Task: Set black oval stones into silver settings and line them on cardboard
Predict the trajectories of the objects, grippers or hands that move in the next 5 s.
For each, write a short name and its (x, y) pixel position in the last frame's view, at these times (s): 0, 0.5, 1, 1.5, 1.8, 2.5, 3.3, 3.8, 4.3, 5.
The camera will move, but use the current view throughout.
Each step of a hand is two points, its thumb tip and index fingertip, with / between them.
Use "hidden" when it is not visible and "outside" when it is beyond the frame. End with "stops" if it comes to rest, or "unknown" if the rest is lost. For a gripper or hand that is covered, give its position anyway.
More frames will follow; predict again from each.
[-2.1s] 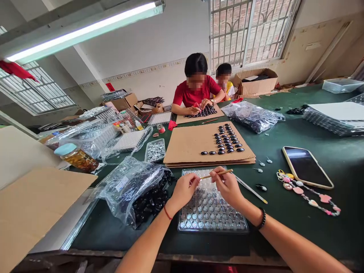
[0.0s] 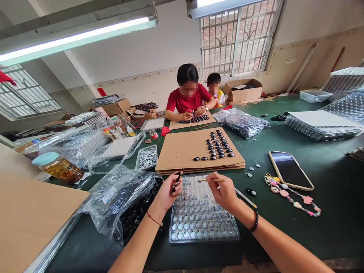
wooden picker stick: (212, 180) (207, 190) (205, 199) (207, 201) (206, 201) (206, 201) (212, 187) (208, 194) (207, 196) (210, 177)
black oval stone: (177, 177) (176, 188) (177, 188) (181, 188) (182, 189) (185, 187) (189, 190) (191, 192) (190, 192) (180, 184)
left hand: (179, 177)/(182, 174) (178, 179)/(180, 178) (180, 182)/(181, 183) (181, 189)/(183, 182) (185, 185)/(186, 180) (188, 188)/(191, 181) (195, 190)/(196, 189) (199, 195)/(199, 189) (197, 193)/(198, 189) (189, 183)/(187, 183)
right hand: (209, 179)/(208, 184) (203, 191)/(202, 195) (201, 199)/(200, 203) (200, 200)/(200, 204) (200, 200)/(200, 203) (201, 199)/(200, 202) (206, 188)/(205, 191) (202, 193)/(201, 196) (200, 195)/(200, 199) (210, 170)/(209, 177)

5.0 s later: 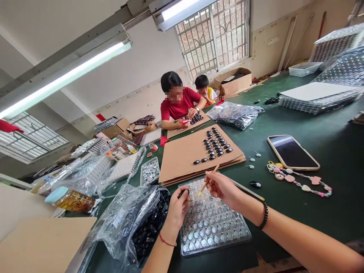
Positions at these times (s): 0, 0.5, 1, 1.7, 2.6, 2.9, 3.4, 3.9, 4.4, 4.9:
wooden picker stick: (208, 180) (207, 183) (207, 179) (207, 180) (208, 188) (210, 183) (211, 170) (211, 170) (207, 183) (209, 183)
black oval stone: (182, 193) (196, 155) (200, 156) (204, 157) stops
black oval stone: hidden hidden hidden hidden hidden (185, 196) (186, 195) (187, 194) (189, 193) (193, 194)
left hand: (190, 190)/(189, 190) (198, 153)/(197, 154) (206, 153)/(205, 153) (179, 183)/(182, 180) (181, 187)/(189, 190) (191, 191)/(195, 187) (168, 177)/(170, 175) (187, 177)/(189, 183) (197, 187)/(198, 197) (197, 193)/(198, 203)
right hand: (206, 173)/(207, 180) (204, 175)/(204, 183) (205, 172)/(205, 179) (205, 173)/(206, 181) (203, 189)/(205, 192) (205, 183)/(206, 186) (213, 166)/(213, 171) (210, 168)/(209, 170) (205, 183)/(203, 187) (206, 185)/(206, 189)

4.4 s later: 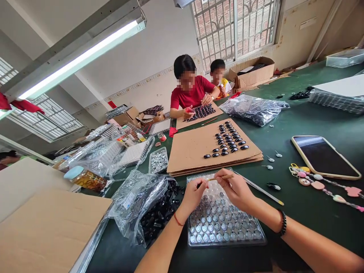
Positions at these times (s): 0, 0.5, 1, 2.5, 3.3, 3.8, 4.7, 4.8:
wooden picker stick: (221, 177) (222, 178) (226, 177) (225, 182) (223, 186) (224, 188) (227, 168) (226, 169)
black oval stone: (199, 185) (203, 186) (206, 187) (207, 188) (210, 189) (210, 189) (209, 185) (209, 185)
left hand: (208, 181)/(208, 190) (207, 186)/(208, 197) (218, 189)/(216, 188) (216, 188)/(218, 188) (219, 192)/(220, 186) (219, 192)/(220, 186) (211, 182)/(215, 182) (211, 183)/(215, 183)
right hand: (219, 177)/(216, 181) (219, 179)/(219, 184) (222, 179)/(221, 185) (221, 184)/(218, 188) (219, 188)/(217, 191) (219, 188)/(217, 193) (226, 163)/(225, 170) (225, 163)/(225, 170)

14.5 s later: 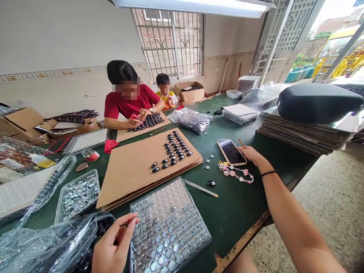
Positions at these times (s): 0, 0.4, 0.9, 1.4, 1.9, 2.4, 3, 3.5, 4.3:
wooden picker stick: (242, 145) (245, 143) (182, 172) (186, 181) (186, 180) (185, 183) (186, 191) (181, 197) hidden
black oval stone: hidden (105, 238) (119, 228) (132, 218) (145, 209) (146, 211) (145, 212) (147, 217) hidden
left hand: (137, 224)/(135, 218) (111, 225)/(112, 215) (129, 209)/(129, 196) (142, 210)/(144, 205) (145, 210)/(148, 204) (147, 210)/(151, 206) (149, 212)/(153, 209) (153, 214)/(157, 210) (166, 226)/(168, 212)
right hand: (237, 149)/(236, 153) (242, 147)/(239, 146) (179, 171)/(177, 179) (179, 183)/(180, 192) (180, 182)/(180, 191) (178, 188)/(178, 196) (178, 198)/(180, 209) (175, 207)/(185, 213) (170, 222)/(172, 222)

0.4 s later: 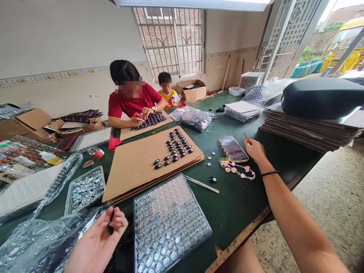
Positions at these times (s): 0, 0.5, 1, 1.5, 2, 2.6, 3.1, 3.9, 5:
wooden picker stick: (247, 139) (183, 167) (186, 176) (186, 175) (186, 178) (187, 185) (182, 191) hidden (185, 201)
black oval stone: (110, 228) (123, 219) (135, 210) (147, 202) (148, 204) (148, 205) (149, 209) hidden (157, 214)
left hand: (115, 216)/(117, 207) (132, 202)/(132, 190) (144, 203)/(146, 198) (147, 203)/(150, 198) (149, 203)/(153, 200) (151, 205)/(155, 202) (154, 206)/(158, 204) (167, 218)/(170, 205) (166, 211)/(167, 204)
right hand: (244, 143)/(241, 143) (180, 166)/(177, 174) (180, 178)/(181, 187) (181, 177)/(181, 186) (179, 182)/(179, 190) (179, 192)/(181, 202) (176, 201)/(186, 207) (171, 214)/(173, 215) (173, 205)/(172, 209)

